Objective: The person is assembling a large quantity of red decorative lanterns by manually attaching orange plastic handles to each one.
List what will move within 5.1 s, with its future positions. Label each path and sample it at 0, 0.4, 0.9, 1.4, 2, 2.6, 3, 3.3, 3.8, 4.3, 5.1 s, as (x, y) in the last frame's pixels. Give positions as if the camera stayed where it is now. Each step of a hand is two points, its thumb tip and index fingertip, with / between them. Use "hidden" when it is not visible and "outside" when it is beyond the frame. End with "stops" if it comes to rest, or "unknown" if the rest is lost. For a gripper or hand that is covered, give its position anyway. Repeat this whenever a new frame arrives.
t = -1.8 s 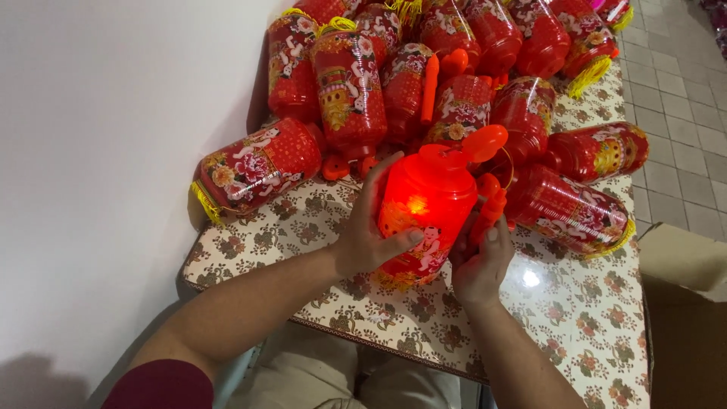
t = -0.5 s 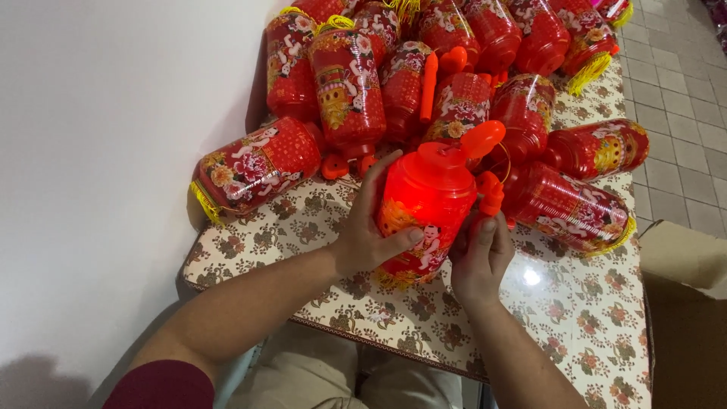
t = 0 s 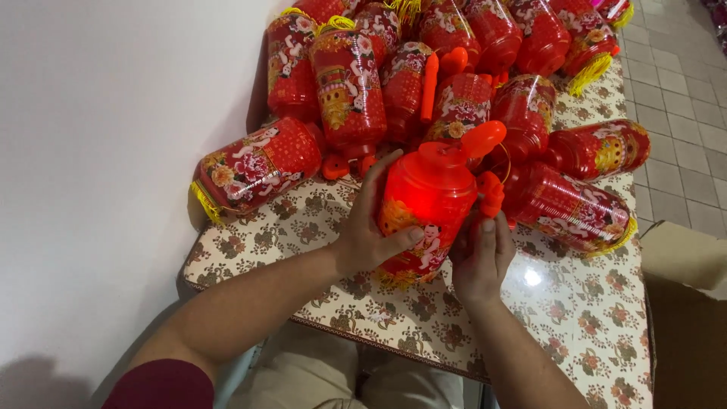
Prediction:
red decorative lantern: (424, 212) (423, 213) (423, 212) (424, 212) (415, 211) (423, 222) (421, 222) (396, 289) (379, 320) (375, 327) (380, 327)
orange plastic handle tube: (486, 218) (483, 224) (484, 225) (485, 224) (483, 236) (488, 220) (484, 228) (452, 288) (434, 335) (436, 329) (440, 326)
small orange handle cap: (495, 194) (498, 196) (499, 199) (499, 199) (493, 215) (503, 187) (502, 176) (455, 235) (443, 292) (446, 287) (455, 286)
left hand: (424, 238)/(401, 154) (425, 237)/(403, 155) (421, 238)/(399, 154) (422, 237)/(400, 153) (406, 230)/(391, 146) (413, 231)/(414, 153) (411, 221)/(412, 147) (384, 282)/(389, 213) (365, 317)/(376, 252) (366, 320)/(373, 258) (374, 318)/(377, 252)
right hand: (491, 223)/(471, 198) (497, 232)/(474, 193) (500, 234)/(476, 190) (495, 229)/(473, 192) (498, 245)/(474, 204) (502, 216)/(467, 201) (494, 227)/(497, 182) (459, 281)/(454, 232) (443, 324)/(431, 296) (444, 322)/(437, 291) (455, 316)/(435, 288)

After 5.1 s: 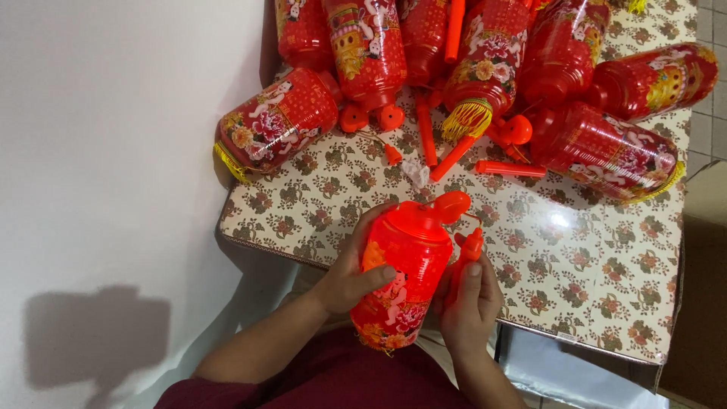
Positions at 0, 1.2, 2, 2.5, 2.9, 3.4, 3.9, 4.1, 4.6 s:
red decorative lantern: (401, 276) (306, 218) stops
orange plastic handle tube: (460, 275) (445, 274) (443, 278) (447, 272) (454, 272) (450, 270) (460, 273) (451, 270) (453, 264)
left hand: (395, 270)/(398, 206) (432, 264)/(436, 252) (424, 265)/(417, 254) (426, 265)/(420, 250) (425, 260)/(417, 248) (424, 256)/(418, 245) (425, 254)/(419, 246) (425, 251)/(418, 244) (423, 246)/(417, 239)
right hand: (474, 266)/(456, 239) (441, 265)/(419, 257) (428, 271)/(422, 251) (433, 265)/(428, 249) (434, 266)/(437, 245) (439, 257)/(437, 248) (438, 261)/(447, 249) (447, 250)/(438, 245) (438, 255)/(449, 243)

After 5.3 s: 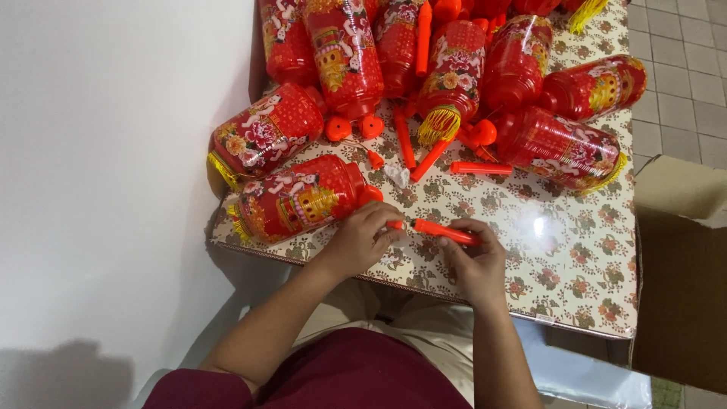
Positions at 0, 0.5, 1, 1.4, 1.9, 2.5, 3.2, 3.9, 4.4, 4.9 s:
orange plastic handle tube: (445, 233) (467, 221) (460, 199) (472, 196) (456, 211) stops
small orange handle cap: (395, 225) (417, 232) stops
small batteries: (412, 224) (422, 225) (418, 208) (409, 210) (405, 209) (427, 223) (453, 170) (449, 171) (446, 173) (444, 161)
left hand: (402, 234)/(401, 222) (400, 218)/(410, 201) (418, 212)/(422, 198) (418, 215)/(421, 203) (410, 210)/(419, 202) (424, 208)/(429, 231) (436, 192)/(437, 184) (436, 195)/(437, 170) (429, 194)/(428, 187) (414, 184)/(424, 166)
right hand: (439, 245)/(450, 230) (460, 225)/(475, 214) (460, 203)/(473, 189) (474, 197)/(483, 182) (453, 208)/(463, 190) (426, 225)/(425, 211) (466, 163)/(467, 156) (452, 168)/(454, 151) (443, 175)/(446, 153) (444, 170)/(449, 148)

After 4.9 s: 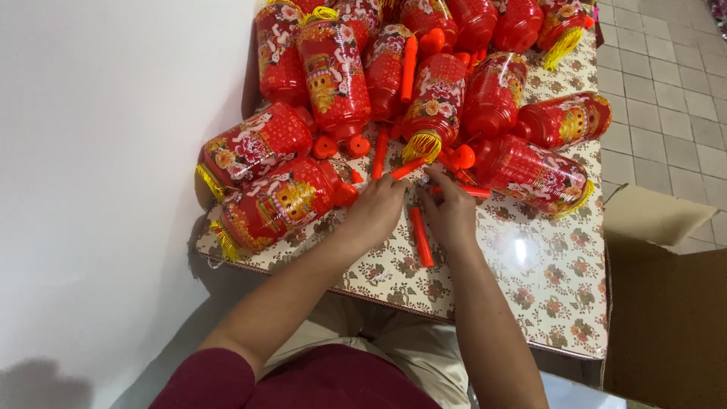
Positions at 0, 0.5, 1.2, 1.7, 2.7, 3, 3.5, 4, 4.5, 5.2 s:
orange plastic handle tube: (420, 236) (420, 236) (420, 236) (420, 242) (411, 256) (401, 257) (394, 259) (397, 262) (401, 260) (403, 261)
left hand: (395, 204)/(405, 187) (404, 186)/(411, 176) (413, 185)/(421, 165) (370, 223)/(398, 223) (380, 245)/(384, 233) (383, 250)/(386, 236) (386, 258)/(388, 239) (382, 258)/(386, 238) (385, 261)/(388, 244) (380, 261)/(388, 245)
right hand: (423, 191)/(428, 171) (419, 189)/(428, 175) (419, 190)/(427, 174) (406, 244)/(426, 226) (411, 255)/(414, 234) (408, 257)/(408, 237) (401, 260)/(402, 244) (400, 264)/(401, 250) (403, 263)/(404, 250) (399, 271)/(412, 257)

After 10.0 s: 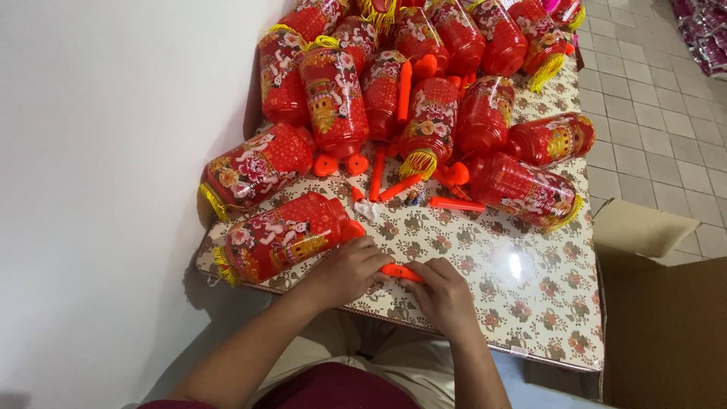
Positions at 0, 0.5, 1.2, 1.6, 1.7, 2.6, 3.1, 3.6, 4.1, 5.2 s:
red decorative lantern: (282, 237) (282, 237) (282, 237) (278, 236) (278, 237) (265, 236) stops
orange plastic handle tube: (408, 274) (408, 278) (418, 255) (416, 253) (412, 247) (413, 246) (410, 245) (405, 256) (400, 258) (397, 257)
small orange handle cap: (385, 269) (386, 271) (396, 245) (397, 243) (397, 239) (388, 236) hidden hidden hidden hidden
crumpled white tissue: (366, 209) (366, 209) (366, 209) (366, 209) (366, 209) (430, 221) (418, 247) (416, 253) (410, 257) (410, 257)
left hand: (378, 275)/(392, 257) (381, 278)/(390, 264) (387, 270)/(395, 259) (341, 245)/(346, 237) (339, 238)/(341, 229) (375, 270)/(384, 261) (397, 248)/(396, 235) (387, 253)/(393, 245) (389, 259)/(392, 249) (387, 259)/(390, 250)
right hand: (403, 282)/(408, 265) (400, 288)/(403, 271) (416, 265)/(420, 251) (417, 248)/(414, 235) (407, 239)/(401, 227) (431, 224)/(432, 222) (423, 254)/(421, 245) (419, 258)/(417, 251) (408, 267)/(410, 253) (412, 264)/(412, 256)

